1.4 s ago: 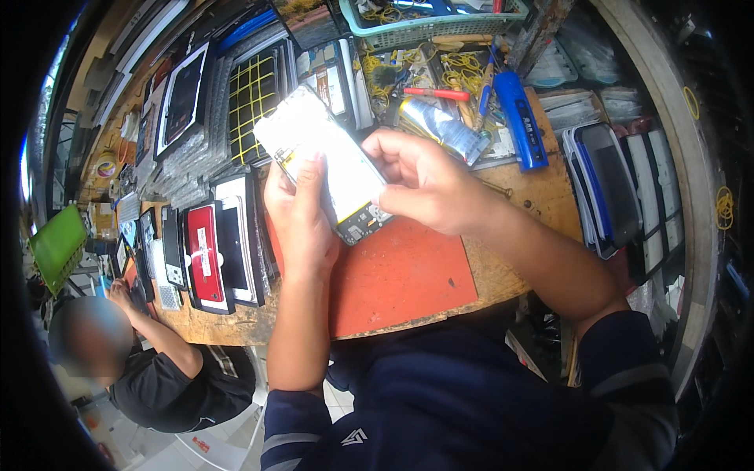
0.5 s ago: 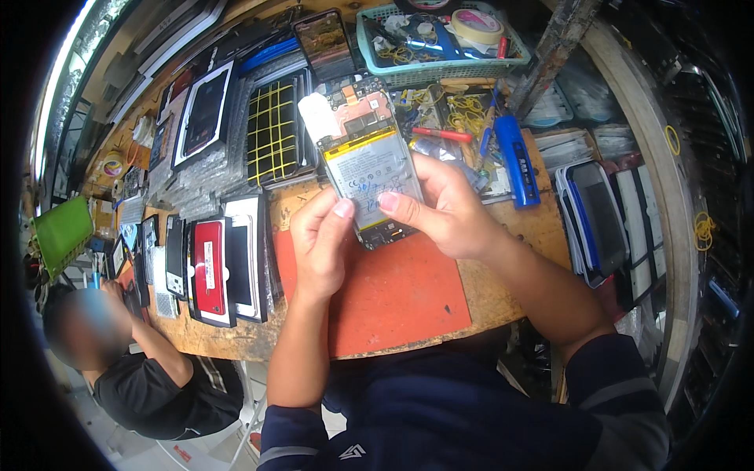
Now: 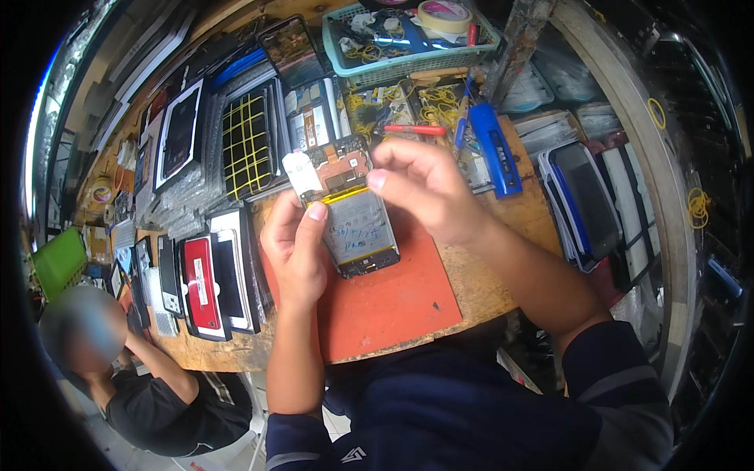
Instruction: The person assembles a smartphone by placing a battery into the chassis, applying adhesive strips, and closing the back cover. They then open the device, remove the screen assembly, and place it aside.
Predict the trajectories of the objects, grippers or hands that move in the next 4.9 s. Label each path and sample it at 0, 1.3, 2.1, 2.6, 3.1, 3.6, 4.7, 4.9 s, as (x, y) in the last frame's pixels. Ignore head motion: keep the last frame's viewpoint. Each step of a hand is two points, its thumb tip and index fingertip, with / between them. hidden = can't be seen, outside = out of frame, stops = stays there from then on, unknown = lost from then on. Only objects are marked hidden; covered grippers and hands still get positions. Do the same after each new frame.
open smartphone chassis with battery: (350, 206) (362, 217) (360, 244) (350, 199) (354, 182) (359, 173) (339, 303) (358, 295)
white paper label: (300, 172) (319, 171) (297, 218) (312, 202) (314, 188) (290, 205) hidden hidden
left hand: (314, 207)/(322, 188) (326, 198)/(337, 196) (315, 196)/(317, 199) (284, 188)/(296, 176) (314, 199)/(307, 197) (271, 207)/(268, 201) (244, 344)/(241, 340) (250, 312)/(247, 305)
right hand: (366, 179)/(372, 185) (356, 186)/(344, 179) (351, 228)/(354, 224) (355, 232)/(329, 167) (361, 217)/(344, 145) (360, 209)/(356, 133) (365, 323)/(335, 290) (397, 320)/(375, 286)

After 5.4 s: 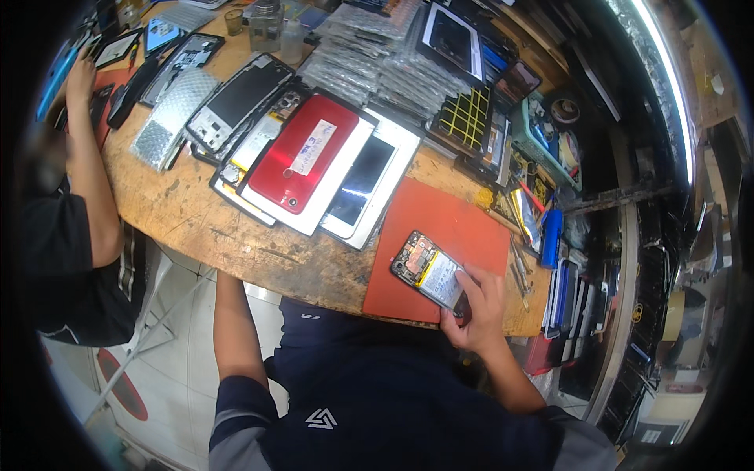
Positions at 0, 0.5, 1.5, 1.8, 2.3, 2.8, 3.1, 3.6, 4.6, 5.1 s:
open smartphone chassis with battery: (431, 273) (426, 273) (430, 284) (436, 282) (436, 282) (436, 282) (450, 282) (456, 294) stops
red phone back cover: (303, 153) (303, 153) (303, 153) (306, 147) (342, 166) (320, 133) (336, 126) (470, 254) (493, 231) (493, 231)
flat white box with black rim: (324, 179) (324, 179) (324, 179) (335, 172) (382, 188) stops
left hand: (219, 212)/(217, 204) (168, 226)/(158, 217) (217, 218)/(183, 176) (305, 215)/(258, 142) (318, 215)/(303, 167) (281, 166)/(274, 142) (289, 151)/(287, 129) (393, 177)/(392, 164) (309, 178)/(303, 171) (300, 174)/(300, 159)
right hand: (444, 308)/(459, 274) (436, 310)/(454, 275) (432, 320)/(452, 287) (436, 319)/(457, 288) (435, 318)/(455, 289) (433, 318)/(454, 289) (447, 310)/(467, 275) (494, 243)/(473, 236) (493, 273)/(496, 260) (476, 293)/(479, 282)

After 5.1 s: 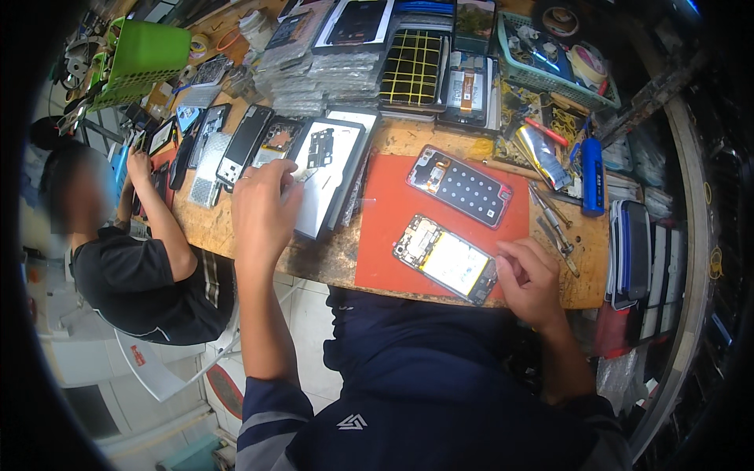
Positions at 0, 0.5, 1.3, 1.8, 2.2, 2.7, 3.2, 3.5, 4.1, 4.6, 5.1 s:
black motherboard cover plate: (320, 148) (307, 141) (286, 131) (345, 165) (416, 239) stops
left hand: (292, 183)/(290, 172) (332, 128)/(332, 123) (275, 130)/(272, 122) (318, 176)/(324, 160) (369, 261)/(367, 252) (393, 278)/(396, 261) (391, 280)/(394, 263) (392, 283)/(396, 264) (392, 275)/(391, 253) (380, 284)/(386, 263) (392, 296)/(398, 272)
right hand: (501, 260)/(500, 246) (495, 263)/(497, 248) (493, 260)/(494, 245) (452, 210)/(447, 208) (424, 222)/(425, 219) (423, 228)/(426, 214) (421, 231)/(431, 215) (423, 231)/(431, 216) (418, 230)/(428, 219) (421, 236)/(432, 220) (421, 237)/(428, 223)

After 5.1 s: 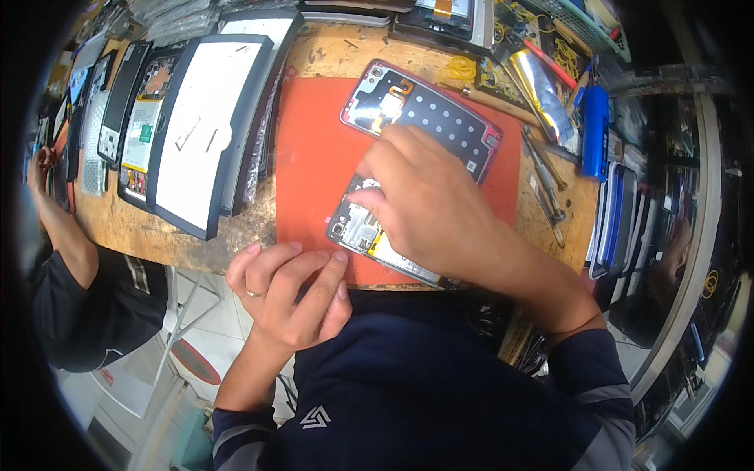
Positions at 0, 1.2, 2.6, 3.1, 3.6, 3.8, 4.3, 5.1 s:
open smartphone chassis with battery: (381, 240) (396, 239) (398, 247) (403, 241) (384, 248) (392, 247) (412, 243) (412, 243)
black motherboard cover plate: (356, 219) (366, 206) (367, 218) (372, 208) (358, 216) (363, 220) (380, 233) (380, 233)
brass-capped precision screwdriver: (544, 161) (544, 161) (544, 161) (544, 161) (544, 161) (537, 165) (515, 176) (455, 207)
left hand: (335, 281)/(339, 250) (347, 269)/(359, 226) (355, 265)/(349, 215) (352, 258)/(349, 217) (320, 280)/(339, 258) (311, 266)/(329, 253) (200, 249)/(196, 239) (181, 96)/(178, 95)
right hand: (367, 197)/(378, 179) (407, 200)/(371, 174) (400, 231)/(377, 205) (427, 224)/(412, 205) (389, 232)/(389, 218) (363, 238)/(362, 224) (549, 177)/(545, 153) (459, 213)/(458, 199)

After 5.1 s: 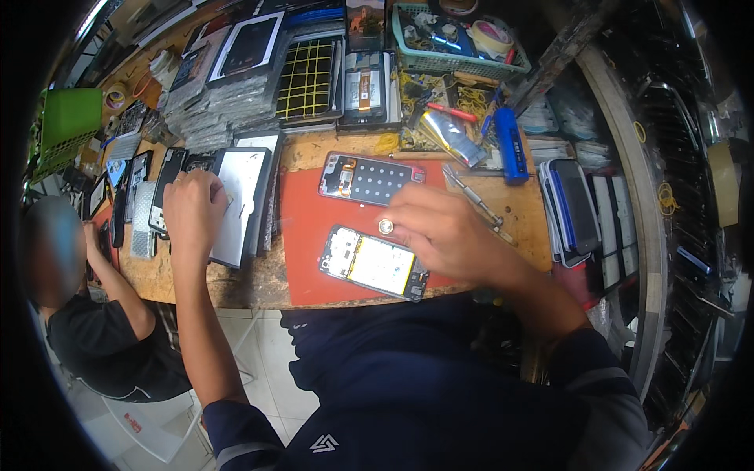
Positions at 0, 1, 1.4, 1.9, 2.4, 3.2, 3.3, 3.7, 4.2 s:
brass-capped precision screwdriver: (385, 226) (339, 219) hidden hidden hidden hidden hidden hidden hidden
left hand: (213, 189)/(211, 188) (333, 236)/(324, 208) (339, 236)/(336, 211) (345, 241)/(342, 216) (337, 253)/(340, 221) (228, 171)/(226, 168) (235, 162)/(232, 161) (244, 159)/(239, 161) (292, 223)/(287, 219)
right hand: (397, 233)/(390, 223) (346, 223)/(336, 207) (366, 228)/(351, 221) (371, 227)/(356, 222) (369, 225)/(351, 219) (342, 233)/(358, 223) (357, 226)/(364, 220) (371, 225)/(358, 218) (354, 205)/(336, 192)

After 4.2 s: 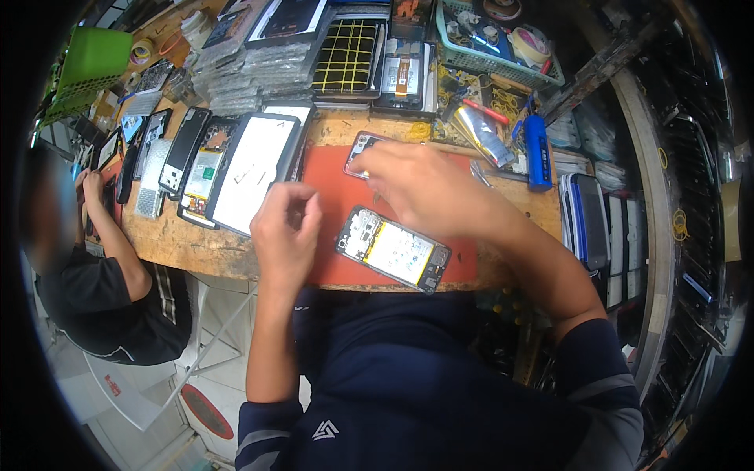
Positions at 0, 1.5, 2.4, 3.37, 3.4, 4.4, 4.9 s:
left hand: (312, 198)/(307, 193) (345, 214)/(342, 209) (329, 235)/(337, 212) (270, 144)/(266, 146) (270, 144)/(266, 145) (335, 233)/(324, 203) (319, 229)/(321, 207)
right hand: (381, 187)/(366, 171) (356, 182)/(346, 165) (338, 210)/(340, 200) (358, 210)/(345, 201) (359, 212)/(345, 202) (350, 221)/(337, 208) (351, 235)/(344, 223)

